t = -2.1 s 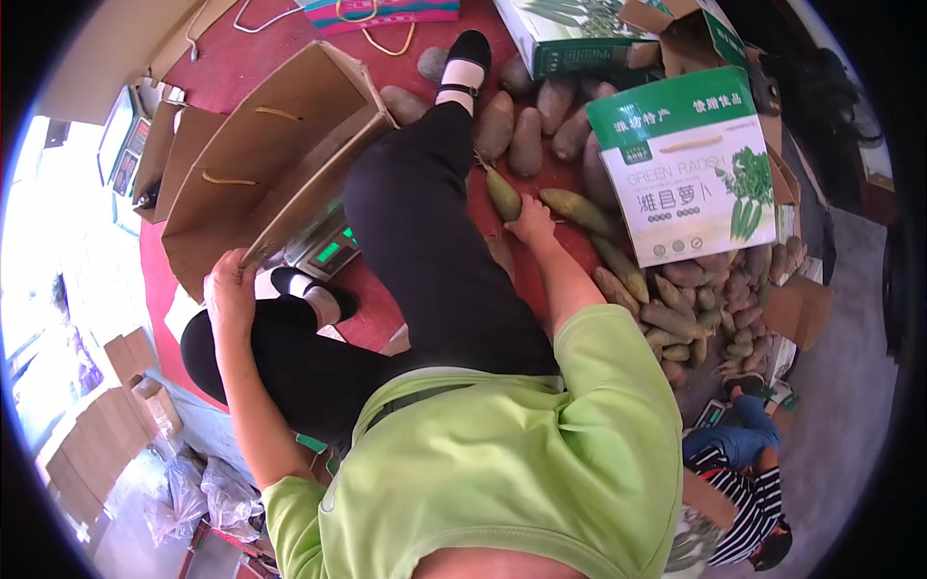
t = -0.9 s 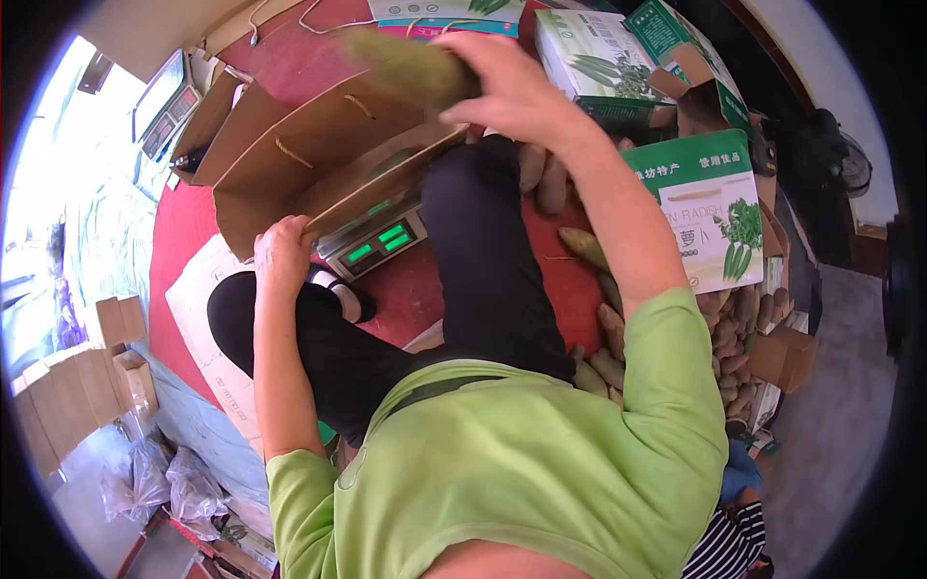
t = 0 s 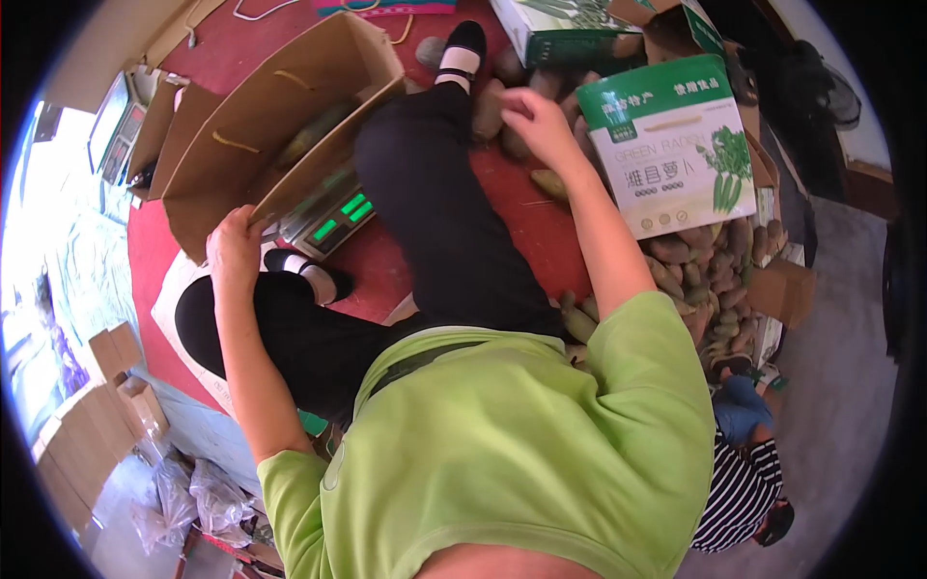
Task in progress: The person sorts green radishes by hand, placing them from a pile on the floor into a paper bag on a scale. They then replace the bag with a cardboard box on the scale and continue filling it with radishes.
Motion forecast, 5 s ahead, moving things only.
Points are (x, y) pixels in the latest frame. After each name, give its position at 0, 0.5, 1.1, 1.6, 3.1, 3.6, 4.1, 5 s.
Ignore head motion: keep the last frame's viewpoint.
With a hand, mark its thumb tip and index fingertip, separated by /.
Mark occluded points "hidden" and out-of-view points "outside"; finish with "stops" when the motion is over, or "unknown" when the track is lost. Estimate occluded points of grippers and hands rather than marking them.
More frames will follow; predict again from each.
pale green radish: hidden hidden hidden (572, 294) (304, 143) stops
right hand: (504, 114)/(501, 97) (530, 311)/(538, 296) (560, 330)/(559, 304) (574, 306)/(578, 286) (554, 212)/(557, 203) (524, 304)/(536, 287) (534, 308)/(541, 295) (556, 178)/(584, 137)

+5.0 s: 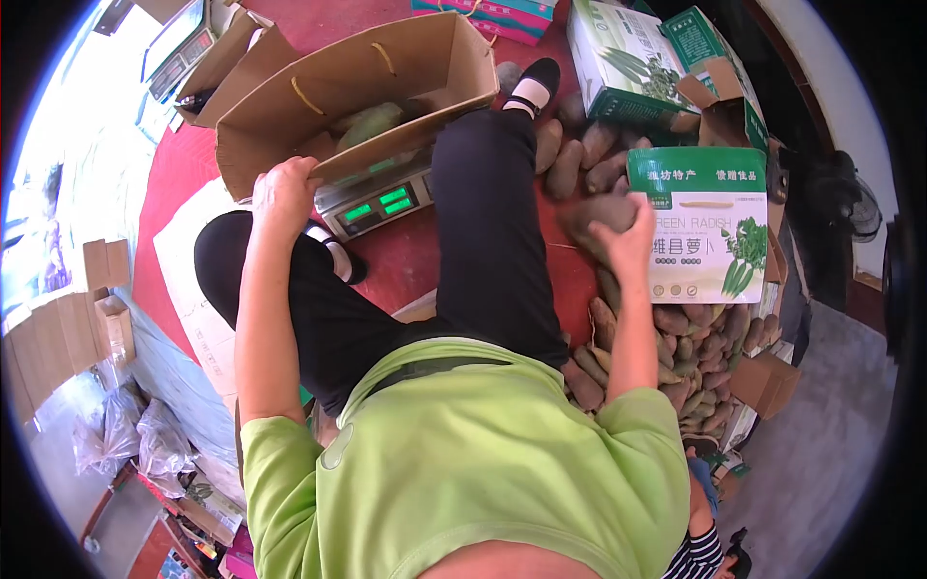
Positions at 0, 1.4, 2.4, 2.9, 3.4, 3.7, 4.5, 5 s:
brown paper bag with rope handles: (355, 101) (358, 106) (351, 114) (350, 107) (328, 120) (328, 113) (364, 99) (358, 101)
plump brownish radish: (597, 217) hidden hidden hidden hidden hidden hidden (312, 151)
yellowish green radish with root: hidden hidden (599, 309) (601, 160) hidden hidden (406, 111) (406, 111)
right hand: (597, 226)/(631, 196) (580, 170)/(585, 152) (597, 302)/(593, 315) (666, 118)/(636, 138) (264, 39)/(278, 36) (351, 80)/(358, 56) (593, 268)/(605, 256) (585, 250)/(599, 229)

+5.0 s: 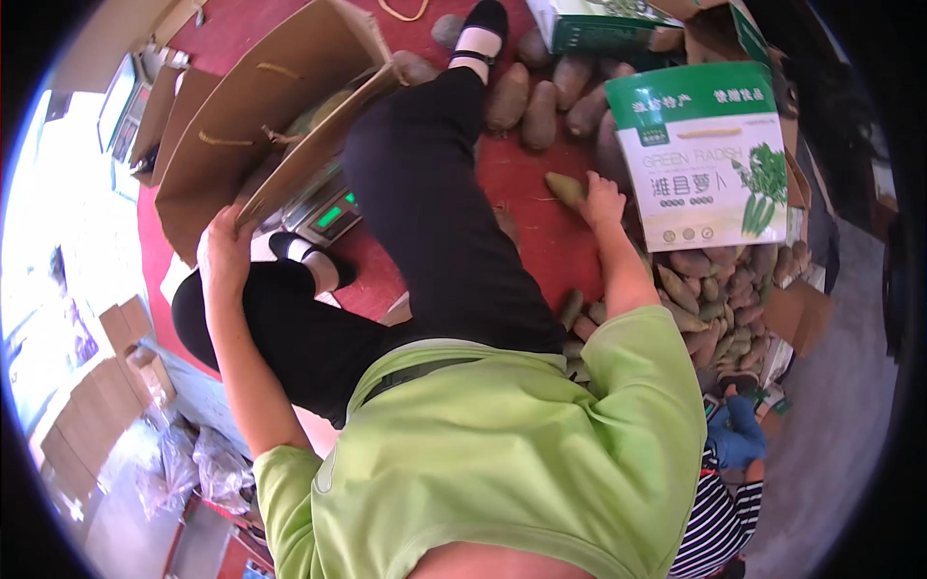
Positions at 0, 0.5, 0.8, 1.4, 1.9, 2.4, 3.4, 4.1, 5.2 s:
brown paper bag with rope handles: (268, 127) (264, 131) (260, 138) (248, 150) (245, 152) (251, 153) (268, 129) (264, 129) (253, 150)
long green radish: (574, 193) (564, 232) (568, 210) outside (286, 116) stops
tapered green radish: hidden hidden hidden hidden hidden hidden (579, 268) (559, 267) (573, 142)
right hand: (579, 203)/(590, 176) (553, 238)/(550, 218) (553, 214)/(566, 186) outside (231, 104)/(251, 79) (421, 4)/outside (518, 244)/(521, 237) (561, 274)/(565, 251) (561, 159)/(577, 129)

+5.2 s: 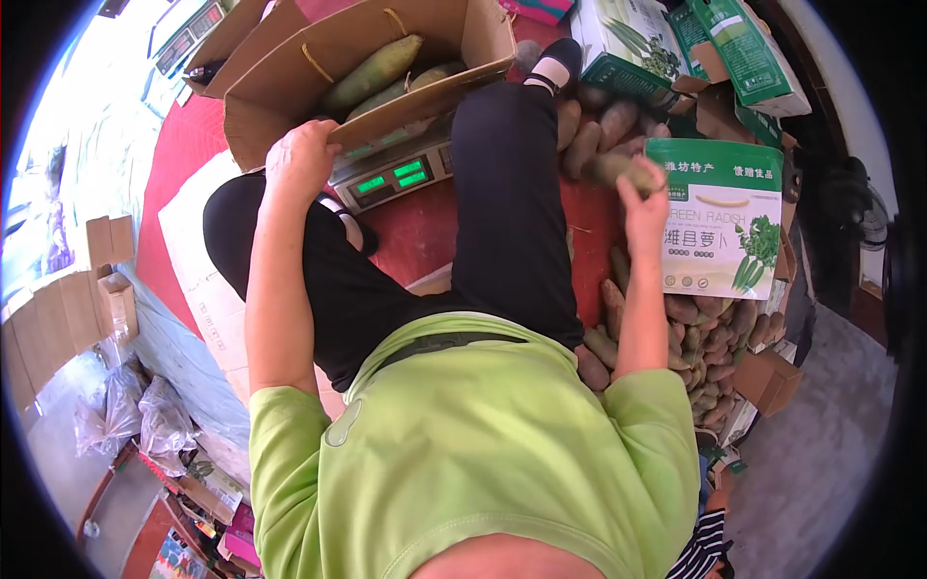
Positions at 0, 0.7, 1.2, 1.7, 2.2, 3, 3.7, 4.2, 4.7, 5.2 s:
brown paper bag with rope handles: (366, 80) (365, 81) (368, 86) (373, 86) (367, 68) (351, 66) (356, 70) (273, 91) (200, 276) (265, 346)
tapered green radish: (623, 172) (382, 99) stops
left hand: (336, 146)/(336, 133) (335, 148)/(334, 133) (340, 145)/(337, 132) (345, 144)/(339, 127) (346, 145)/(339, 125) (282, 119)/(267, 98) (260, 133)/(250, 151) (206, 179)/(212, 183) (198, 357)/(198, 355) (251, 421)/(244, 422)
right hand: (621, 179)/(637, 159) (585, 89)/(584, 76) (564, 269)/(569, 263) (551, 266)/(552, 261) (581, 153)/(581, 144) (488, 24)/(509, 23) (480, 20)/(505, 25) outside (213, 195)/(217, 185) (192, 239)/(203, 224)

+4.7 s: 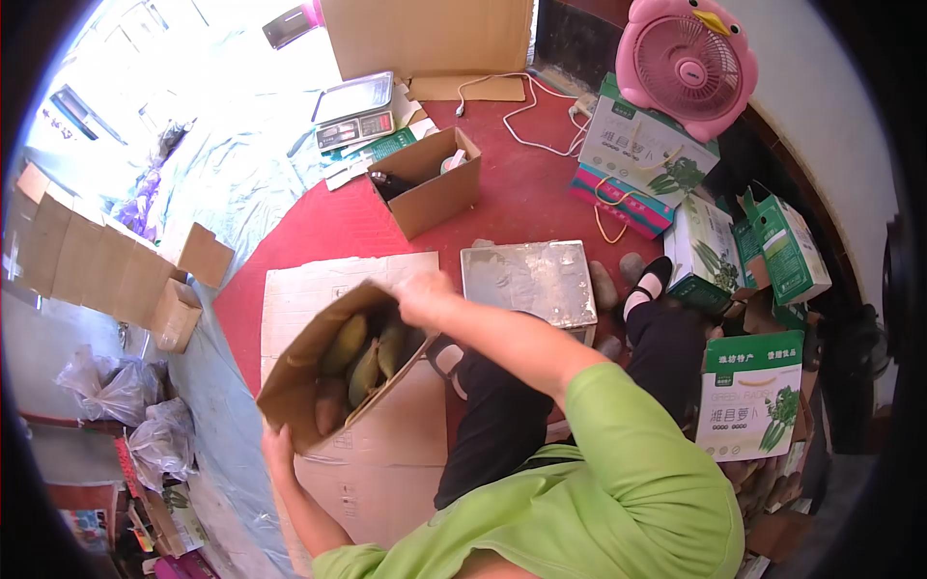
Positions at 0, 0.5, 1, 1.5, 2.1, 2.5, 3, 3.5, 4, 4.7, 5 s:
brown paper bag with rope handles: (345, 362) (342, 445) (372, 443) (372, 443) (372, 443) (372, 443) hidden hidden hidden hidden hidden
left hand: (283, 423)/(280, 421) (299, 501)/(287, 498) (386, 350)/(377, 337) (441, 334)/(439, 319) (452, 339)/(447, 325) (459, 349)/(453, 336) (504, 303)/(494, 286) (571, 305)/(560, 287) (575, 297)/(564, 281) (567, 301)/(559, 283) (565, 303)/(558, 284)
right hand: (408, 307)/(408, 299) (382, 334)/(390, 326) (591, 294)/(593, 290) (583, 298)/(582, 287) (594, 302)/(596, 293) (598, 301)/(599, 291) (621, 288)/(620, 272) (731, 302)/(730, 298) (744, 346)/(743, 345) (752, 394)/(752, 390) (780, 374)/(786, 376)

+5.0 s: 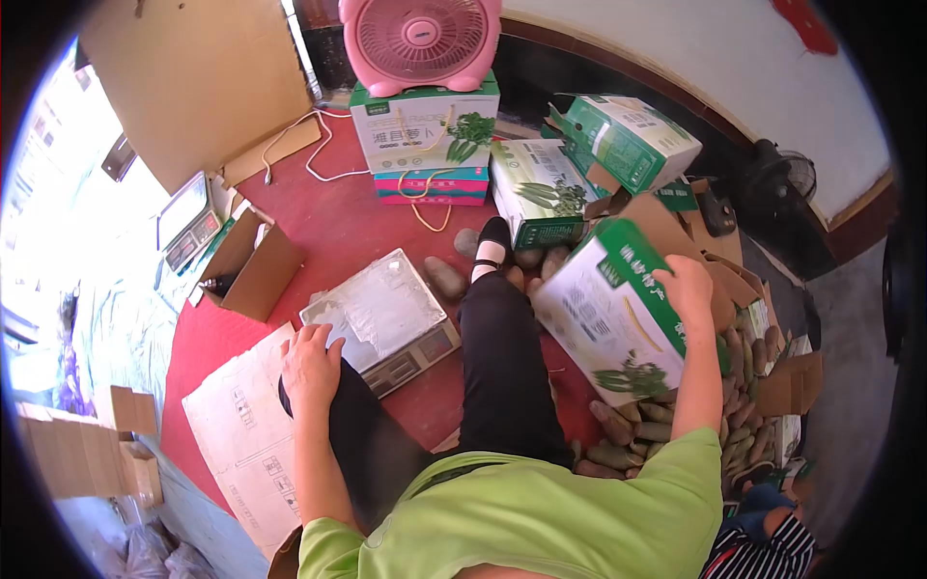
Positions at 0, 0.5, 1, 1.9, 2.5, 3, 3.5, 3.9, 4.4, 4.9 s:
green and white radish cardboard box: (623, 307) (570, 177) (382, 213) (354, 299) (412, 299) (406, 306) (405, 303) (398, 304) (388, 293) (379, 281)
small green radish: hidden hidden hidden hidden hidden (566, 415) (561, 400) (555, 395) hidden hidden
slender green radish with root: hidden hidden hidden hidden hidden hidden (584, 377) (584, 377) (520, 346) (534, 361)
left hand: (339, 342)/(327, 328) (333, 345)/(322, 332) (335, 345)/(323, 329) (335, 345)/(325, 338) (299, 360)/(292, 346) (298, 357)/(269, 333) (302, 346)/(284, 319) (304, 349)/(291, 326) stops
right hand: (656, 280)/(666, 277) (627, 165)/(630, 165) (375, 228)/(382, 227) (390, 271)/(391, 274) (472, 254)/(470, 250) (559, 384)/(559, 383) (541, 415)/(540, 413) (550, 404)/(550, 399) (536, 362)/(536, 350) (514, 362)/(511, 348)

